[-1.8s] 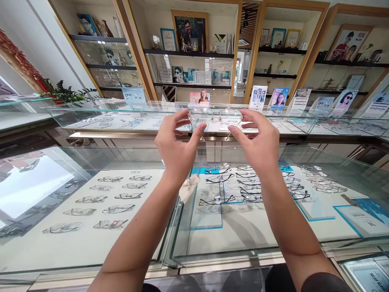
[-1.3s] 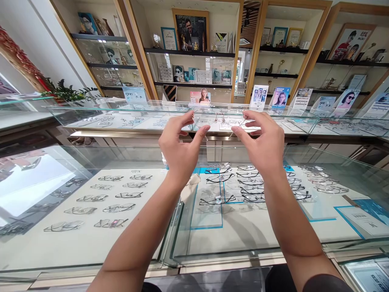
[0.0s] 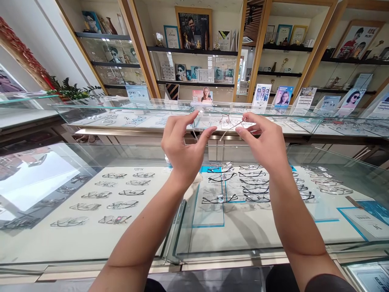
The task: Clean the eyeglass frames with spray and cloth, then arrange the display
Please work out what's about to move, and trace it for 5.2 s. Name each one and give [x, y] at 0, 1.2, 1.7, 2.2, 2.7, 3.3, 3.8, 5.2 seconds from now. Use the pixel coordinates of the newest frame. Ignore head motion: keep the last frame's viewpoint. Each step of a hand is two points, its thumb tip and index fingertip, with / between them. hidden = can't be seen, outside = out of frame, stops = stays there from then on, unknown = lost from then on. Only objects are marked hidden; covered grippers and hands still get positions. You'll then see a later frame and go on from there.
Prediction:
left hand: [216, 127]/[200, 114] [212, 125]/[200, 114] [213, 127]/[197, 112] [214, 129]/[197, 111] [212, 125]/[197, 111] [211, 124]/[198, 112] [212, 126]/[201, 115] [208, 126]/[187, 111]
right hand: [238, 129]/[237, 119] [240, 124]/[244, 109] [238, 126]/[240, 111] [233, 130]/[232, 118] [235, 128]/[237, 117] [236, 127]/[240, 114] [237, 126]/[239, 113] [241, 116]/[234, 114]

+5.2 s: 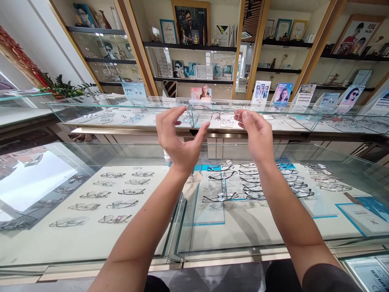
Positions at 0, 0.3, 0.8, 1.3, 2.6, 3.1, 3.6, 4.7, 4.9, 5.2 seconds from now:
thin silver-framed eyeglasses: [214, 116] [215, 116] [224, 155] [229, 178] [231, 178] [230, 171] [228, 172] [228, 194] [224, 193] [224, 193]
left hand: [208, 124]/[186, 108] [207, 124]/[185, 105] [210, 147]/[194, 136] [218, 163]/[207, 148] [223, 170]/[214, 152] [217, 161]/[208, 154] [223, 165]/[220, 168] [222, 184]/[221, 186] [225, 182]/[223, 182] [228, 177]/[226, 178]
right hand: [241, 113]/[233, 112] [247, 112]/[236, 108] [237, 136]/[233, 135] [232, 156]/[230, 155] [223, 166]/[223, 169] [224, 163]/[227, 165] [220, 167]/[219, 168] [239, 148]/[250, 165] [238, 149]/[249, 165] [240, 145]/[249, 164]

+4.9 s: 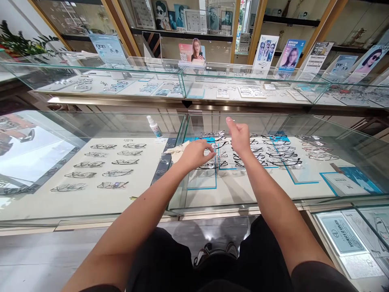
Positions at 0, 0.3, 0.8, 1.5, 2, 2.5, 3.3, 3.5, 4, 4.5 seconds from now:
dark round-framed eyeglasses: [218, 144] [218, 144] [218, 134] [212, 123] [214, 123] [211, 133] [210, 132] [210, 133] [211, 134] [205, 131]
left hand: [214, 153]/[213, 153] [218, 147]/[217, 149] [212, 138]/[213, 138] [207, 136]/[210, 127] [211, 137]/[212, 128] [209, 134]/[205, 132] [209, 135]/[208, 137] [210, 136]/[208, 137] [202, 128]/[201, 131] [196, 125]/[195, 126]
right hand: [226, 115]/[239, 135] [230, 111]/[238, 134] [228, 120]/[234, 122] [207, 132]/[213, 132] [210, 131]/[213, 134] [213, 134]/[218, 135] [210, 136]/[219, 131] [212, 137]/[220, 132] [219, 130]/[227, 129] [226, 139]/[232, 131]

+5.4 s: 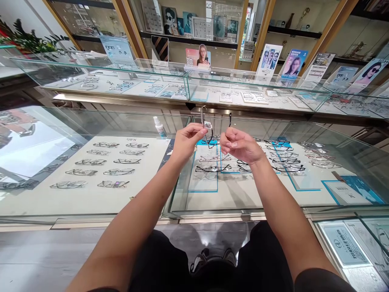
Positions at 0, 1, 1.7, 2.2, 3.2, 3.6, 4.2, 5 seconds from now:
left hand: [209, 131]/[206, 132] [215, 137]/[212, 139] [214, 136]/[211, 137] [214, 137]/[211, 138] [208, 133]/[206, 136] [206, 131]/[204, 133] [210, 134]/[207, 136] [211, 136]/[211, 136]
right hand: [229, 145]/[234, 140] [228, 132]/[234, 130] [224, 134]/[229, 133] [218, 138]/[221, 137] [234, 128]/[237, 119] [226, 135]/[228, 131] [223, 135]/[226, 134] [209, 141]/[210, 142]

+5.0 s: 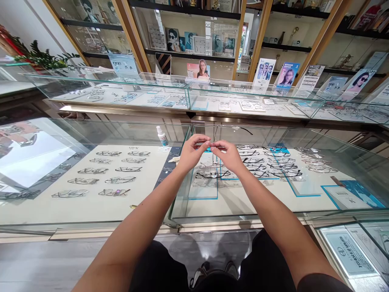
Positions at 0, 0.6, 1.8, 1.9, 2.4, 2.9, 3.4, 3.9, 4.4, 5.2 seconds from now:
small white spray bottle: [162, 136] [162, 136] hidden hidden [161, 135] [179, 135] [193, 145] [197, 144] [207, 150] [168, 137]
left hand: [211, 143]/[211, 143] [209, 150]/[210, 151] [178, 130]/[181, 137] [170, 126]/[174, 135] [169, 135]/[154, 130] [176, 123]/[182, 134] [192, 128]/[198, 146] [199, 132]/[202, 148] [209, 141]/[206, 153] [175, 143]/[172, 137]
right hand: [209, 148]/[210, 149] [211, 147]/[212, 153] [215, 141]/[211, 146] [216, 140]/[212, 146] [219, 139]/[214, 144] [218, 139]/[213, 145] [212, 144]/[210, 152] [212, 142]/[211, 151] [220, 136]/[216, 142] [221, 137]/[217, 143]

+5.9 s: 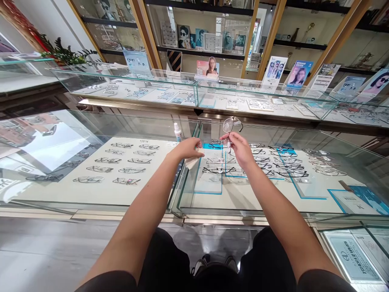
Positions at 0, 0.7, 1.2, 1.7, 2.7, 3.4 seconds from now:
dark round-framed eyeglasses: [229, 133] [224, 136] [218, 140] [216, 142] stops
beige cleaning cloth: [192, 159] [200, 140] [215, 136] [215, 137] [218, 135] [216, 139]
left hand: [202, 155]/[199, 149] [193, 126]/[190, 131] [207, 126]/[201, 131] [215, 136]/[207, 132] [212, 132]/[211, 131] [213, 135]/[212, 133]
right hand: [228, 134]/[224, 139] [224, 137]/[222, 144] [217, 142]/[214, 148] [216, 143]/[213, 151] [229, 140]/[229, 135] [228, 145]/[229, 138]

